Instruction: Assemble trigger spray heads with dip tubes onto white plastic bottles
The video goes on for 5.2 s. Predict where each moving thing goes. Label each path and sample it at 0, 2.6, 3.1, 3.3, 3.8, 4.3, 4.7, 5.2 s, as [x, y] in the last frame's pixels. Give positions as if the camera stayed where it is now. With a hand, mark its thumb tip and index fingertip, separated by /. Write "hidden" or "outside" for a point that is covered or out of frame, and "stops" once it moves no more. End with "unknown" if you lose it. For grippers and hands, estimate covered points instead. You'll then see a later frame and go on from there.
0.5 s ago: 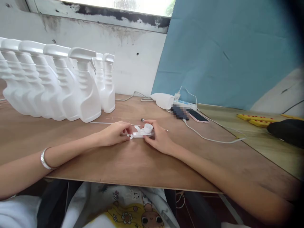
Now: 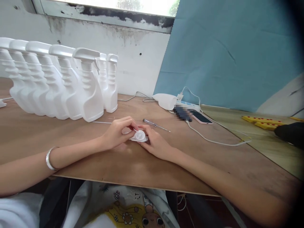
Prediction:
white trigger spray head: [140, 136] [135, 135] [136, 136] [135, 138] [137, 146] [136, 142] [135, 140] [137, 142]
left hand: [135, 130]/[137, 131] [136, 137]/[135, 133] [137, 140]/[134, 136] [138, 143]/[134, 138] [139, 152]/[137, 147] [138, 149]/[137, 145] [138, 147]/[136, 144] [137, 148]/[137, 142]

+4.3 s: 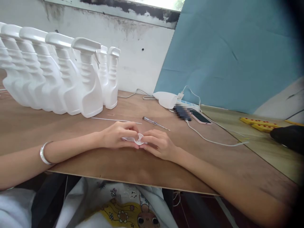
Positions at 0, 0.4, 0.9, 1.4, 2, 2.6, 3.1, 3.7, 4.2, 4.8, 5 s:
thin white dip tube: [117, 120] [117, 120] [117, 120] [117, 120] [115, 122] [170, 86] [161, 103] [158, 103] [164, 97] [170, 90] [163, 80]
left hand: [138, 147]/[137, 143] [138, 145]/[135, 142] [137, 146]/[137, 140] [137, 144]/[138, 140] [135, 141]/[138, 137] [137, 140]/[138, 131] stops
right hand: [143, 146]/[140, 142] [142, 144]/[140, 142] [141, 146]/[144, 134] [148, 135]/[143, 129] [140, 128]/[137, 128] [147, 122]/[148, 122] [143, 125]/[142, 130] [141, 127]/[141, 132] [141, 130]/[138, 132] stops

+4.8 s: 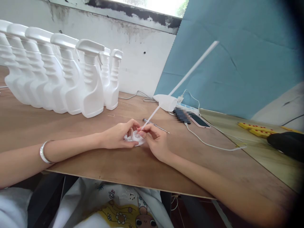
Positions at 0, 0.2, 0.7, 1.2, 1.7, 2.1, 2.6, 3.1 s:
thin white dip tube: [172, 93] [165, 84] [145, 80] [164, 91] [168, 92] [169, 91] [161, 91] [159, 92]
left hand: [137, 143]/[138, 130] [137, 144]/[138, 131] [138, 144]/[137, 133] [136, 143]/[135, 136] stops
right hand: [140, 132]/[140, 132] [139, 131]/[138, 134] [139, 132]/[139, 135] [141, 132]/[141, 135] [140, 130]/[142, 133] [141, 131]/[142, 133] [165, 112]/[170, 102] [164, 110]/[176, 101]

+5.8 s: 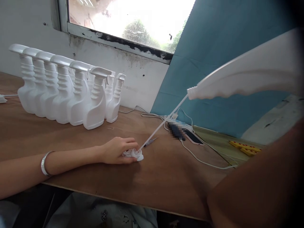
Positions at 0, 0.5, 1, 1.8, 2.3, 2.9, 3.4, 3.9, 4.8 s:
thin white dip tube: [164, 122] [172, 143] hidden hidden hidden hidden hidden hidden hidden
white plastic bottle: hidden hidden [180, 90] [162, 107] [157, 109] [155, 113] [158, 112] [158, 114] [157, 111]

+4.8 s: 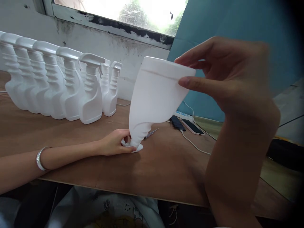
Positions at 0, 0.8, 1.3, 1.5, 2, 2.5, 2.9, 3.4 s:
white trigger spray head: [133, 146] [133, 146] [133, 146] [133, 146] [124, 125] [114, 114] [112, 111] [114, 119]
white plastic bottle: [154, 97] [159, 98] [156, 98] [160, 99] [177, 79] [159, 109] [152, 118] [153, 118]
left hand: [136, 149]/[134, 143] [136, 148]/[135, 142] [136, 148]/[134, 143] [137, 149]/[135, 142] [133, 128]/[125, 117] [125, 119]/[117, 105] [124, 111]/[117, 110] [123, 115]/[122, 117]
right hand: [179, 84]/[180, 61] [182, 92]/[184, 68] [172, 87]/[174, 68] [174, 93]/[183, 72] [220, 70]/[222, 53] [180, 106]/[185, 99] [170, 121]/[173, 116] [172, 127]/[177, 110]

